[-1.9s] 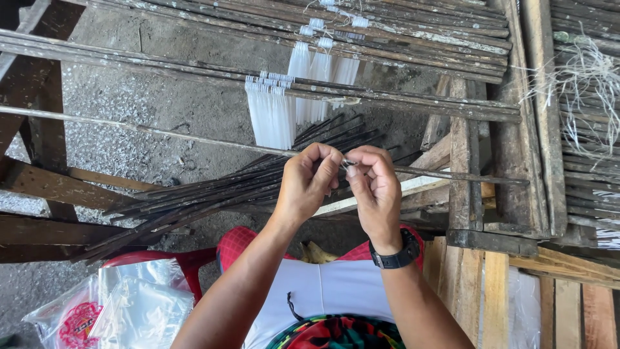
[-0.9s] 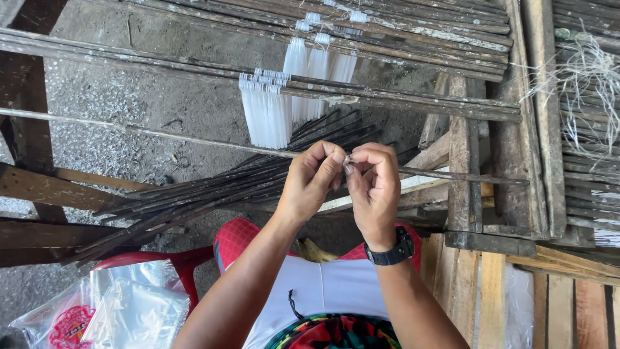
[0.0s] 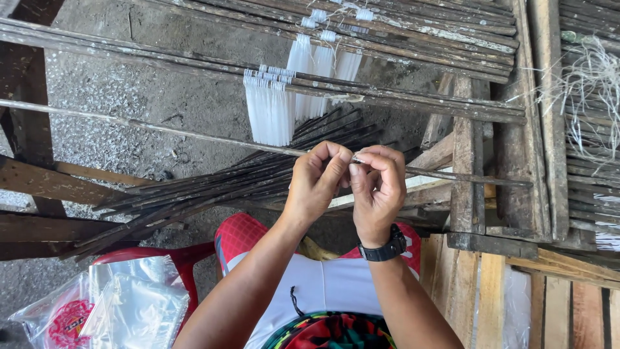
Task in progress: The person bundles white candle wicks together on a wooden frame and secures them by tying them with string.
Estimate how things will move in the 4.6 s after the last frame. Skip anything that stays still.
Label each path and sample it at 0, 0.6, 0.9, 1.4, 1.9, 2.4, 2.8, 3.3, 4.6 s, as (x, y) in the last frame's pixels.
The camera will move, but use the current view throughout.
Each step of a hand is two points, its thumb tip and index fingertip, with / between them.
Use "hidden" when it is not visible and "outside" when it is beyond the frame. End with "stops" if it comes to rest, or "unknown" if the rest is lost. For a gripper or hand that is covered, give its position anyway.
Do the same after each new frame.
short piece of white string: (354, 160) (356, 160) (360, 161) (366, 165) (364, 170) (356, 170) (358, 170) (361, 169) (363, 168)
left hand: (347, 154)/(352, 164) (347, 156)/(354, 156) (346, 162)/(356, 151) (356, 167)/(366, 161) (354, 171)/(364, 166) (347, 171)/(354, 158) (344, 171)/(353, 155) (349, 172)/(359, 157) (358, 172)/(364, 158)
right hand: (356, 163)/(359, 156) (370, 157)/(364, 161) (375, 159)/(367, 164) (377, 162)/(368, 164) (375, 168)/(365, 167) (366, 170)/(361, 168) (368, 166)/(358, 166) (371, 164)/(362, 165) (369, 170)/(369, 173)

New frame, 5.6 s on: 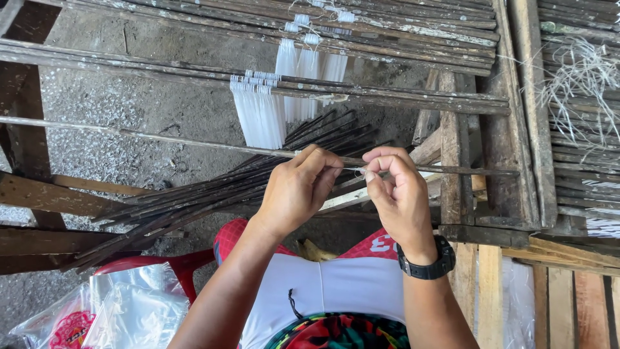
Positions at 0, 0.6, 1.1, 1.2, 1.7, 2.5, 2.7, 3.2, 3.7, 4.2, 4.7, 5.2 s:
long thin wooden rod: (252, 150) (252, 150) (252, 150) (252, 150) (242, 138) (243, 137) (246, 140) (248, 141) (286, 145) (254, 138) (301, 101) (290, 15)
small bundle of white candles: hidden (302, 181) (303, 174) (302, 175) (303, 174) (299, 176) (299, 174) (299, 179) (315, 167) (309, 171) (380, 154) outside
short piece of white string: (353, 169) (342, 167) (349, 167) (347, 159) (332, 161) (317, 158) (314, 155) (296, 147) (316, 144) (350, 145) (360, 112) hidden
left hand: (337, 168)/(340, 168) (308, 158)/(304, 159) (329, 174)/(326, 150) (329, 175)/(323, 136) (334, 187)/(333, 150) (301, 155)/(309, 146) (305, 151)/(314, 139) (276, 123)/(276, 113) (274, 138)/(271, 112) (277, 149)/(265, 138) (361, 118)/(342, 103) outside
right hand: (371, 174)/(369, 176) (386, 177)/(383, 184) (385, 184)/(382, 187) (381, 186)/(380, 191) (375, 184)/(370, 184) (326, 182)/(326, 168) (320, 178)/(314, 168) (325, 172)/(324, 168) (341, 168)/(341, 162) (396, 145)/(386, 143) (330, 211)/(326, 192) (467, 190)/(507, 158)

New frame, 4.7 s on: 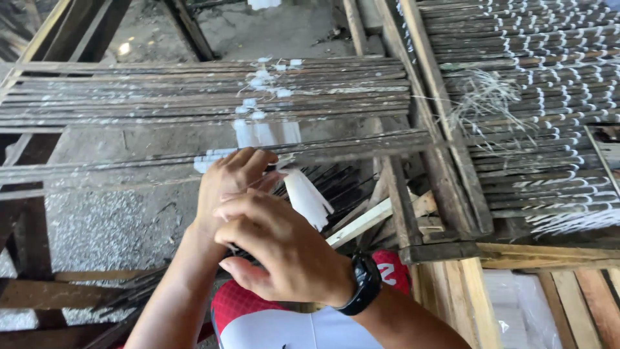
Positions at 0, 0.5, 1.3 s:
long thin wooden rod: (228, 173) (226, 110) (225, 57)
small bundle of white candles: (306, 199) outside hidden
left hand: (282, 174)/(267, 166) outside (239, 49)/(238, 45)
right hand: (233, 254)/(227, 240) (394, 214)/(413, 181) (392, 197)/(393, 180)

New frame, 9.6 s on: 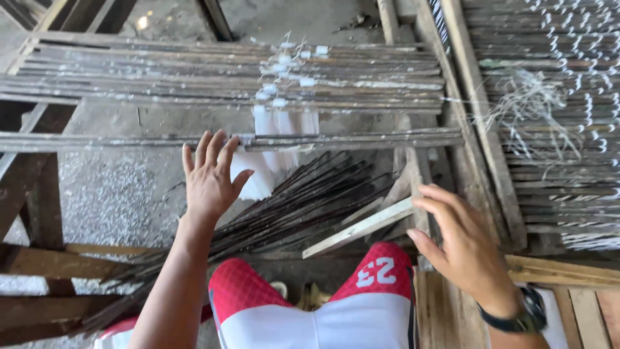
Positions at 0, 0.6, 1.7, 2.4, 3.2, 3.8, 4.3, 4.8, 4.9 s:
long thin wooden rod: (228, 148) (225, 177) (220, 189) (216, 188) (222, 199) stops
pair of wooden rods with hanging candles: (238, 140) (235, 168) (227, 178) (228, 174) (219, 172) (217, 182) (225, 179) (229, 175) (230, 175)
short piece of white string: hidden hidden hidden hidden hidden (536, 67) (484, 72) outside outside
left hand: (253, 171)/(235, 139) (250, 200)/(231, 169) (196, 182)/(183, 168) (185, 171)/(185, 164) (209, 173)/(202, 159) (195, 182)/(193, 164) (207, 174)/(200, 162) (211, 176)/(203, 162) (211, 178)/(203, 162)
right hand: (413, 232)/(416, 200) (402, 209)/(422, 169) (380, 195)/(396, 172) (384, 199)/(397, 187) (420, 252)/(415, 223) (542, 72)/(537, 66) (501, 59)/(497, 65) outside outside

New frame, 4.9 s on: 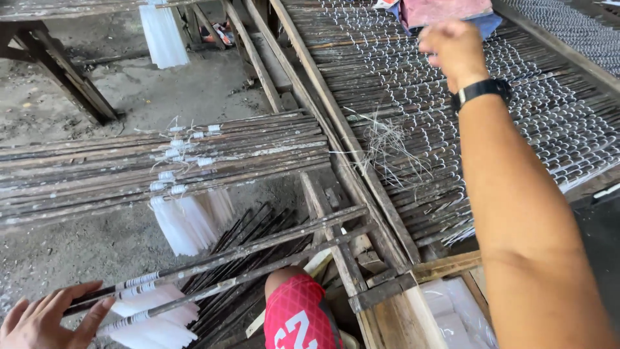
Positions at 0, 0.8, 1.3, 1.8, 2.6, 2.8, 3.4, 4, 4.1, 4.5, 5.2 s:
long thin wooden rod: (124, 323) (124, 323) (124, 323) (100, 333) (107, 336) (102, 341) (113, 339) outside stops
small bundle of white candles: hidden hidden outside outside (184, 339) outside (189, 341) (190, 343) (185, 343) outside outside
short piece of white string: (423, 67) (299, 251) outside outside (78, 316) (78, 316) (79, 315) (67, 320) (64, 317) (153, 326) (160, 324)
left hand: (113, 298)/(98, 282) outside/(199, 338) outside (34, 332)/(38, 336) (61, 325)/(61, 331) (64, 326)/(63, 332) (60, 326)/(63, 331) (50, 334)/(52, 341) (54, 332)/(53, 338) (145, 334)/(140, 336) (145, 336)/(142, 339)
right hand: (442, 28)/(436, 25) (314, 334)/(313, 323) outside (99, 342)/(101, 333) (184, 318)/(211, 298) (180, 323)/(210, 305) (188, 301)/(196, 303) (195, 313)/(201, 315) (196, 311)/(200, 313) (192, 310)/(195, 312) (191, 312)/(194, 312)

